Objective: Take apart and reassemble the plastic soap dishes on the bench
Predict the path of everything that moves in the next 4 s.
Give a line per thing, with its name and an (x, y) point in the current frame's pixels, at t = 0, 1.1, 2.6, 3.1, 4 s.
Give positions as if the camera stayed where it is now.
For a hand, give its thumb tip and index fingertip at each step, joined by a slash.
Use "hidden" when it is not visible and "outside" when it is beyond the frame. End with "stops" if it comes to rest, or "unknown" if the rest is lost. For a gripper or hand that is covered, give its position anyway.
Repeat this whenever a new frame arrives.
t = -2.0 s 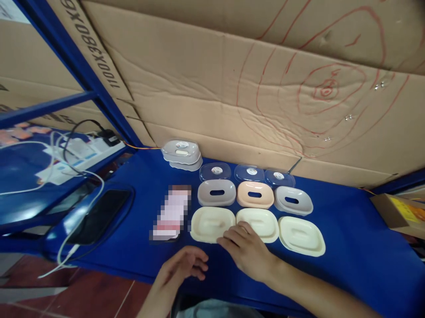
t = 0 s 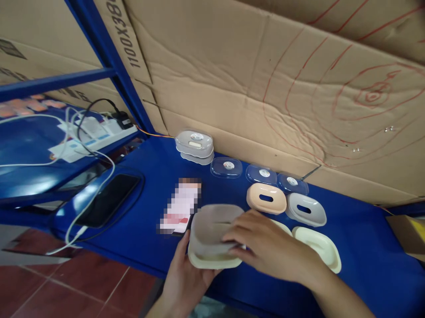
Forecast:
cream soap dish base: (214, 258) (227, 247) hidden hidden hidden
gray slotted soap dish tray: (218, 231) (227, 247) (220, 247) (228, 178) (228, 176)
clear lid with sticker: (226, 167) (223, 181) (221, 240) (229, 175) (228, 173)
cream soap dish base: (281, 230) (281, 230) (281, 230) (281, 230) (270, 237)
left hand: (196, 234)/(213, 228) (203, 235)/(222, 224) (199, 235)/(217, 232) (198, 227)/(222, 214) (207, 228)/(228, 218)
right hand: (228, 249)/(223, 242) (223, 196)/(219, 174) (226, 283)/(219, 224) (227, 193)/(227, 169) (266, 263)/(260, 246)

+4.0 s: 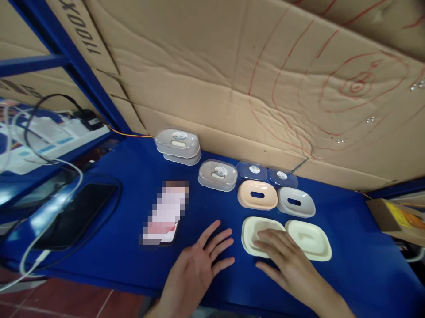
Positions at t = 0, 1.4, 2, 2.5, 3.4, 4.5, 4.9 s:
cream soap dish base: (263, 237) (235, 209) (233, 211) (231, 217) (237, 211) hidden hidden
peach slotted soap dish tray: (258, 195) (236, 214) (239, 218) (237, 222) (240, 220) (249, 215) (255, 191)
clear lid with sticker: (252, 171) (252, 171) (252, 171) (252, 171) (263, 194) (251, 212) (256, 187)
left hand: (197, 235)/(220, 221) (227, 198)/(246, 205) (230, 201)/(246, 205) (238, 222)/(246, 214) (231, 202)/(248, 212) (226, 199)/(247, 209) (232, 207)/(245, 213)
right hand: (260, 262)/(254, 246) (247, 239)/(233, 226) (253, 200)/(245, 189) (260, 188)/(257, 173) (270, 208)/(275, 185) (255, 234)/(256, 204) (260, 206)/(261, 183)

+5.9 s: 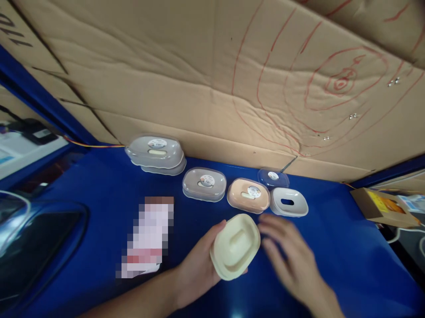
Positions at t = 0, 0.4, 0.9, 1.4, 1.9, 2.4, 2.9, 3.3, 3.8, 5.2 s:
cream soap dish base: (236, 246) (233, 242) (226, 253) (236, 238) (238, 238) (235, 238) hidden hidden hidden hidden
gray slotted soap dish tray: (289, 202) (288, 209) (236, 248) (236, 239) (237, 240) (235, 238) (236, 239) (236, 232) (243, 237) (299, 216)
clear lid with sticker: (274, 178) (274, 178) (274, 178) (274, 178) (275, 186) (282, 199) (240, 239) (239, 233) (245, 237) (298, 211)
left hand: (227, 223)/(249, 235) (224, 218)/(249, 234) (230, 223)/(249, 240) (225, 222)/(242, 232) (227, 220)/(242, 225) (227, 221)/(244, 227) (224, 216)/(248, 229) (224, 215)/(246, 226) (225, 222)/(239, 241) (248, 233)/(251, 221)
right hand: (264, 247)/(256, 233) (283, 221)/(283, 206) (242, 273)/(231, 260) (248, 280)/(232, 261) (272, 205)/(274, 191) (280, 205)/(284, 190) (248, 278)/(247, 242) (245, 271)/(242, 243) (249, 280)/(247, 244) (289, 223)/(290, 200)

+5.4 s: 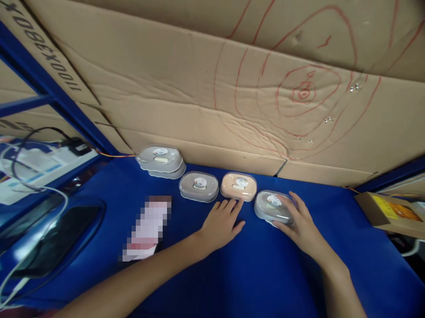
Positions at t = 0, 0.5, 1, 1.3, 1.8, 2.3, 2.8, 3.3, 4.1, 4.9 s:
cream soap dish base: hidden hidden hidden hidden hidden hidden (236, 239) (233, 238) (211, 274) (207, 285)
gray slotted soap dish tray: (199, 187) (199, 187) (199, 187) (199, 187) (205, 195) (234, 239) (236, 239) (235, 240) (187, 251) (212, 234)
clear lid with sticker: (199, 184) (199, 184) (199, 184) (199, 184) (204, 191) (234, 235) (209, 201) stops
gray slotted soap dish tray: (274, 208) (280, 209) (280, 216) (270, 206) (276, 186) stops
clear lid with sticker: (274, 204) (280, 203) (281, 210) (271, 203) (276, 182) stops
left hand: (243, 221)/(243, 202) (232, 217)/(238, 205) (231, 225)/(237, 218) (224, 214)/(230, 207) (204, 204)/(205, 189) (228, 259)/(242, 221) (204, 214)/(209, 193) (228, 265)/(240, 221) (183, 268)/(182, 237) outside/(197, 245)
right hand: (276, 220)/(278, 198) (281, 217)/(285, 196) (280, 228)/(287, 202) (272, 219)/(278, 195) (265, 219)/(265, 214) (239, 269)/(240, 216) (248, 264)/(244, 218) (245, 268)/(240, 219) (223, 297)/(220, 286) (220, 312)/(212, 287)

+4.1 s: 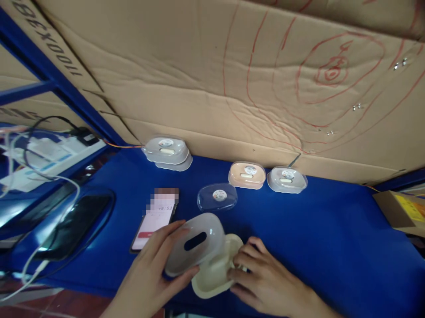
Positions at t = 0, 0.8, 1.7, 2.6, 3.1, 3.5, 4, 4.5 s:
cream soap dish base: (218, 268) (215, 279) (209, 236) (201, 252) (211, 258) (224, 248) hidden hidden
gray slotted soap dish tray: (195, 244) (219, 228) (233, 224) (201, 252) (211, 259) (226, 251) (220, 243) (203, 197)
clear lid with sticker: (217, 197) (217, 197) (217, 197) (217, 197) (241, 212) (228, 246) (221, 238) (204, 193)
left hand: (191, 261)/(189, 230) (206, 310)/(204, 239) (229, 253)/(210, 210) (186, 256)/(189, 228) (193, 251)/(199, 233) (206, 237)/(217, 225) (202, 224)/(212, 221) (182, 241)/(198, 228)
right hand: (231, 290)/(227, 279) (228, 306)/(220, 281) (253, 247)/(247, 232) (230, 219)/(223, 198) (245, 234)/(247, 214) (245, 271)/(236, 245) (235, 263)/(229, 232) (214, 215)/(208, 191)

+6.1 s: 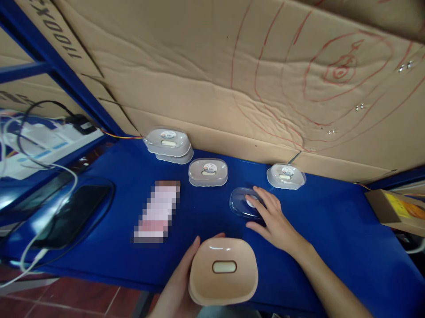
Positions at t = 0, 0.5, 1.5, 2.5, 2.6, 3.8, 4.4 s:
cream soap dish base: (224, 269) (229, 267) (237, 263) (228, 253) (219, 261) (236, 224) hidden
peach slotted soap dish tray: (224, 269) (250, 266) (251, 208) (251, 208) (251, 208) (236, 224) (228, 208)
clear lid with sticker: (248, 202) (249, 181) (249, 181) (249, 181) (249, 181) (250, 183) (230, 203)
right hand: (248, 227)/(245, 199) (250, 300)/(246, 247) (237, 297)/(230, 255) (238, 286)/(234, 275) (238, 297)/(232, 274) (252, 196)/(251, 183) (241, 223)/(236, 212)

